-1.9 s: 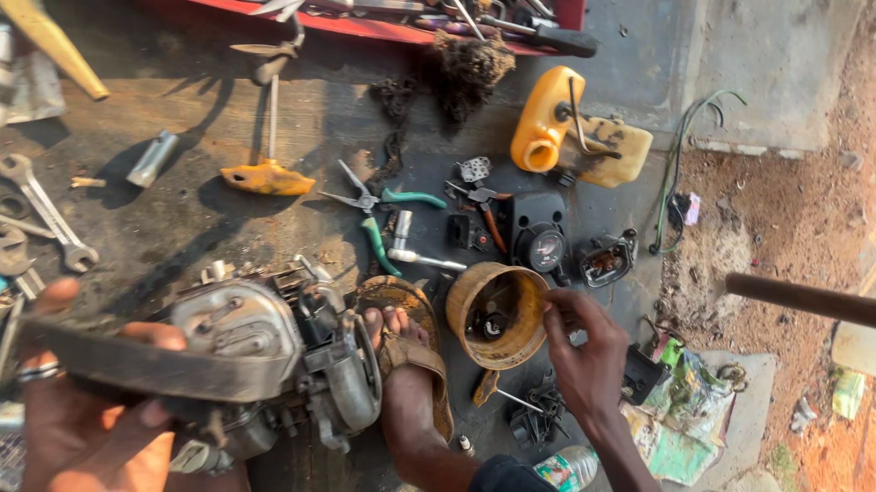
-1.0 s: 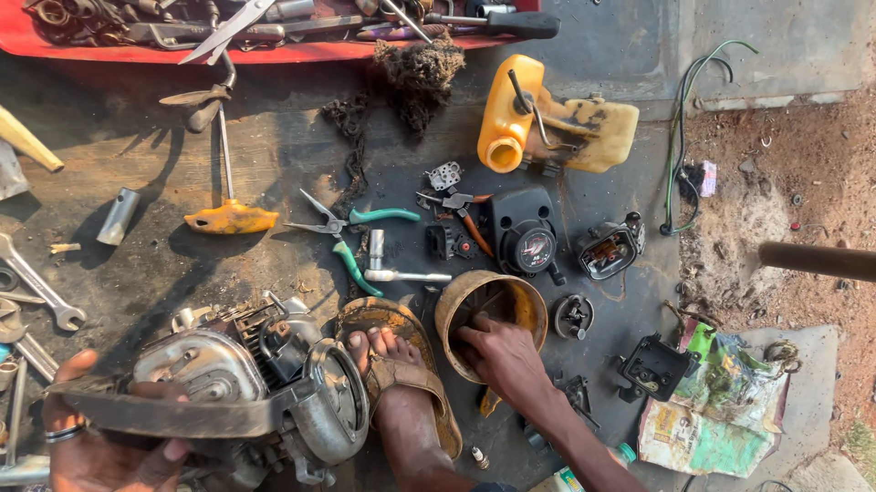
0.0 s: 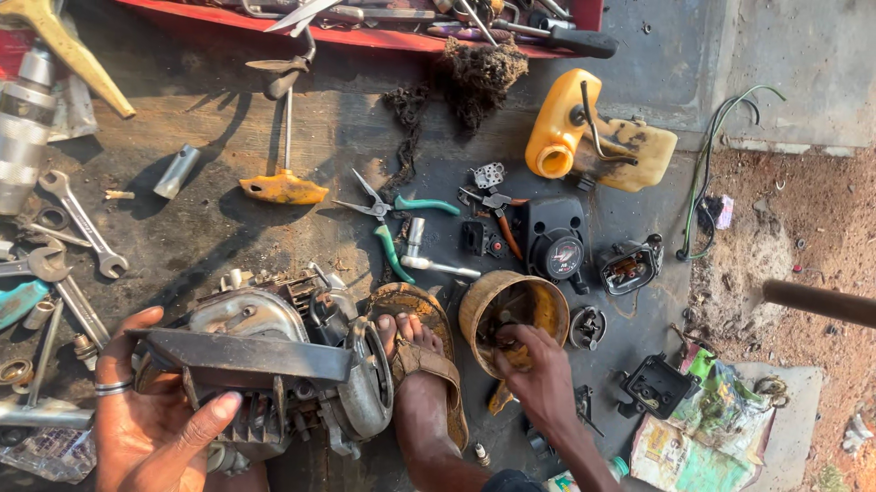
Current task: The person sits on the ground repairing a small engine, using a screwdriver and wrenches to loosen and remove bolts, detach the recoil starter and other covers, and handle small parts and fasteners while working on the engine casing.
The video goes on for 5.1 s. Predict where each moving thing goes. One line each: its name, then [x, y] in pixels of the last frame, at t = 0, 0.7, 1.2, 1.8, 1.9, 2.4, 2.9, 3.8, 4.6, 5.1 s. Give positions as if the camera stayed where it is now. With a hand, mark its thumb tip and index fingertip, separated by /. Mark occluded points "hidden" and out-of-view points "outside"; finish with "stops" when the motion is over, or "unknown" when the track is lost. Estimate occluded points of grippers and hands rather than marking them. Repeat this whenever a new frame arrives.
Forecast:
black plastic engine cover: [244, 373] [222, 365] [257, 368] [293, 358] [290, 357] [284, 352] [260, 357] [260, 382] [273, 372] [284, 372]
small screw: hidden hidden hidden [382, 355] [363, 359] [336, 358] [304, 363] hidden hidden hidden
left hand: [228, 403]/[159, 313] [219, 390]/[145, 311] [231, 411]/[164, 311] [263, 412]/[199, 324] [263, 413]/[197, 324] [259, 413]/[195, 326] [232, 425]/[164, 336] [253, 424]/[186, 382] [262, 423]/[245, 366] [266, 419]/[242, 362]
right hand: [500, 352]/[505, 331] [494, 358]/[496, 340] [512, 297]/[523, 292] [390, 374]/[391, 341] [372, 378]/[374, 349] [355, 374]/[340, 352] [321, 380]/[312, 330] [326, 392]/[297, 363] [352, 386]/[309, 376] [366, 390]/[319, 380]

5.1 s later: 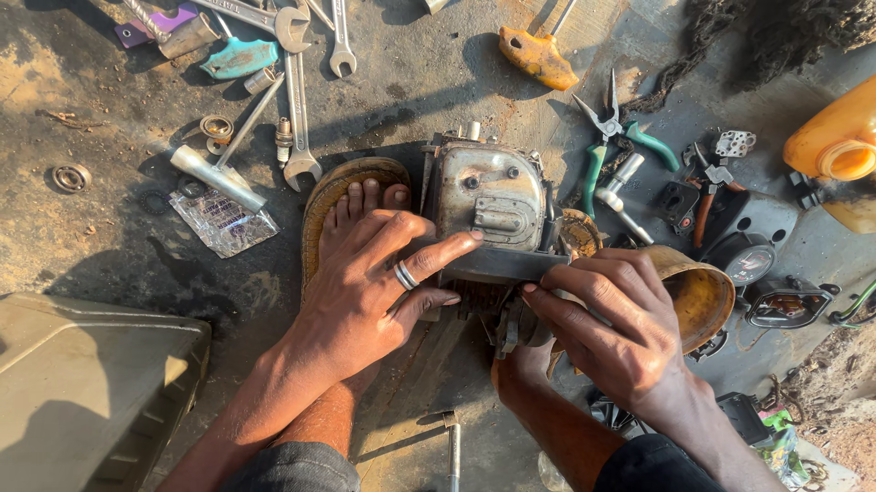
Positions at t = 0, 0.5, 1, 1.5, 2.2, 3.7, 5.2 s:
black plastic engine cover: [493, 265] [489, 265] [476, 266] [470, 266] [529, 267] stops
yellow T-handle screwdriver: [586, 370] [586, 370] [586, 370] [586, 370] hidden [681, 366] [592, 344]
left hand: [446, 300]/[476, 238] [442, 308]/[469, 236] [428, 309]/[451, 237] [425, 309]/[446, 238] [502, 310]/[516, 285] [513, 317]/[529, 293] [478, 299]/[538, 255]
right hand: [557, 319]/[534, 290] [556, 336]/[521, 285] [558, 330]/[515, 280] [518, 323]/[508, 289] [533, 315]/[541, 298] [660, 381]/[686, 340] [554, 371]/[524, 289]

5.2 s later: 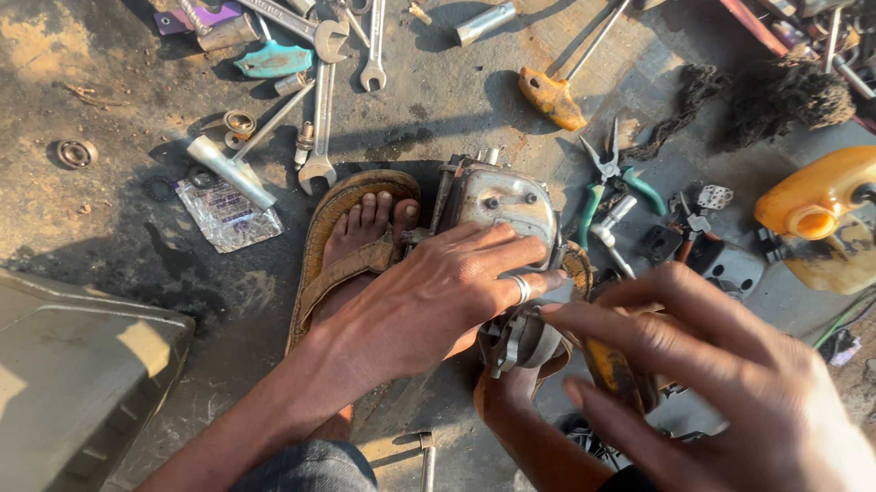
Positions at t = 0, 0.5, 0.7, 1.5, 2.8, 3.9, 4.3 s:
black plastic engine cover: [550, 291] [545, 289] [542, 288] [539, 289] [531, 287] stops
yellow T-handle screwdriver: [609, 366] [606, 351] [603, 353] [579, 384] [589, 361] [583, 364] [596, 363]
left hand: [492, 318]/[557, 279] [479, 313]/[547, 269] [477, 310]/[535, 263] [480, 310]/[528, 273] stops
right hand: [575, 390]/[555, 309] [608, 383]/[588, 291] [618, 406]/[595, 310] [581, 398]/[535, 297] [550, 403]/[528, 283] [589, 416]/[552, 319] [590, 388]/[554, 297]

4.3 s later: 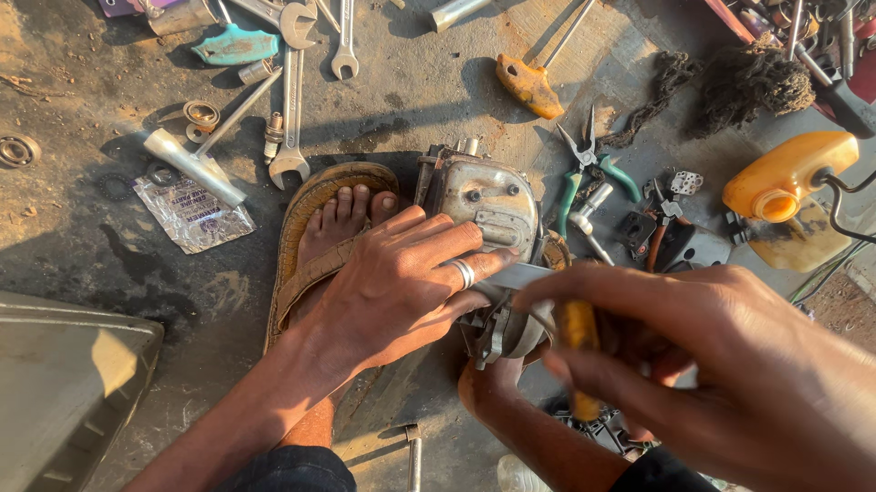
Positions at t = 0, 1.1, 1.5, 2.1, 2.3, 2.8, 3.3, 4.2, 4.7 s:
black plastic engine cover: [512, 277] [516, 278] [516, 278] [498, 279] [518, 280] [516, 280] [518, 281] [486, 279] [451, 272]
yellow T-handle screwdriver: [578, 353] [566, 354] [562, 358] [546, 316] [566, 364] [569, 362] [567, 365] [525, 363] [546, 331]
left hand: [478, 306]/[510, 261] [478, 306]/[509, 257] [478, 311]/[509, 255] [478, 310]/[507, 254] [478, 312]/[510, 257] [478, 314]/[509, 264] [476, 313]/[508, 262] [453, 319]/[489, 254] [416, 328]/[451, 241]
right hand: [572, 377]/[536, 289] [561, 393]/[551, 309] [556, 402]/[523, 300] [547, 383]/[524, 280] [542, 396]/[503, 306] [571, 408]/[552, 317] [568, 423]/[520, 322] [487, 388]/[494, 392] [484, 354]/[472, 345]

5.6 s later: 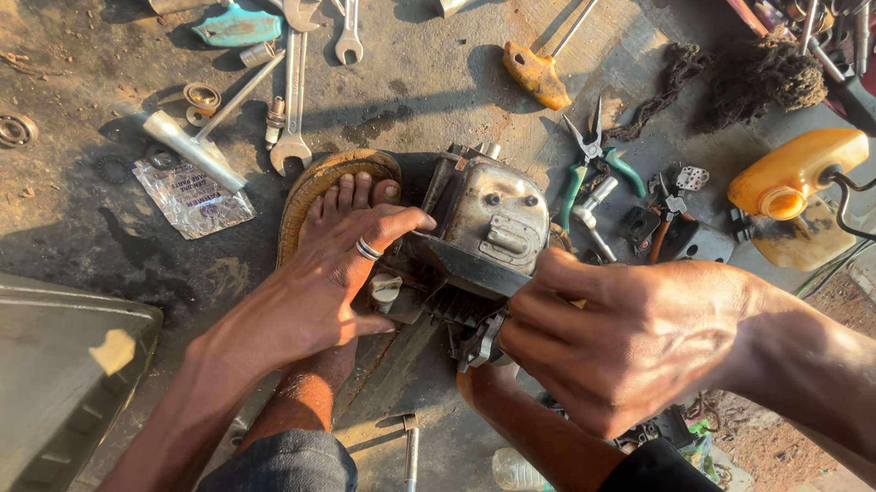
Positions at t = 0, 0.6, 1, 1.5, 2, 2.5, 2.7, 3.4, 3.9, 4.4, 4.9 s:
black plastic engine cover: [465, 269] [468, 276] [465, 274] [469, 280] [466, 279] [466, 279] [466, 279] [461, 279] [467, 277] [454, 298] [435, 294]
small metal engine: [472, 246] [472, 256] [471, 252] [473, 255] [473, 256] [473, 256] [473, 256] [465, 257] [471, 253] [498, 220] [490, 214]
yellow T-handle screwdriver: [575, 301] [574, 312] [597, 314] [648, 383] [680, 193] [670, 135] stops
left hand: [390, 332]/[423, 215] [391, 337]/[415, 225] [388, 333]/[413, 227] [389, 330]/[413, 224] [391, 326]/[406, 183] [391, 320]/[405, 204] [392, 312]/[406, 207] [377, 332]/[403, 208] [403, 321]/[376, 199] [394, 262]/[378, 176] [390, 243]/[385, 173]
right hand: [569, 363]/[510, 325] [537, 331]/[577, 335] [507, 365]/[535, 333] [542, 369]/[558, 334] [647, 193]/[673, 160] [559, 263]/[586, 203] [510, 329]/[556, 213] [557, 286]/[544, 218] [523, 278]/[526, 215] [536, 297]/[590, 161] [513, 291]/[614, 177]

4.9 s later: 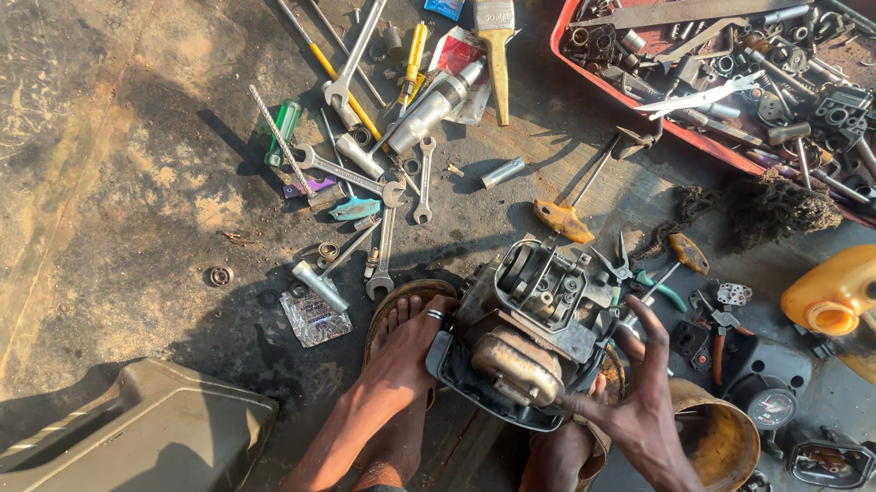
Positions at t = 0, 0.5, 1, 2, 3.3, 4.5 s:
black plastic engine cover: [482, 400] [473, 411] [449, 429] [499, 439] [505, 440] [495, 438]
small metal engine: [527, 331] [518, 346] [499, 367] [518, 371] [534, 376] [521, 371]
spark plug: [372, 262] [376, 264] [379, 265] [579, 390] [604, 380] [554, 382]
left hand: [448, 355]/[445, 298] [382, 266]/[378, 238] [381, 272]/[387, 241] [543, 383]/[554, 362] [529, 400]/[554, 346] [526, 384]/[541, 337]
right hand: [554, 401]/[633, 299] [543, 419]/[625, 327] [526, 441]/[599, 363] [582, 409]/[604, 378] [607, 399]/[614, 372] [575, 422]/[561, 375]

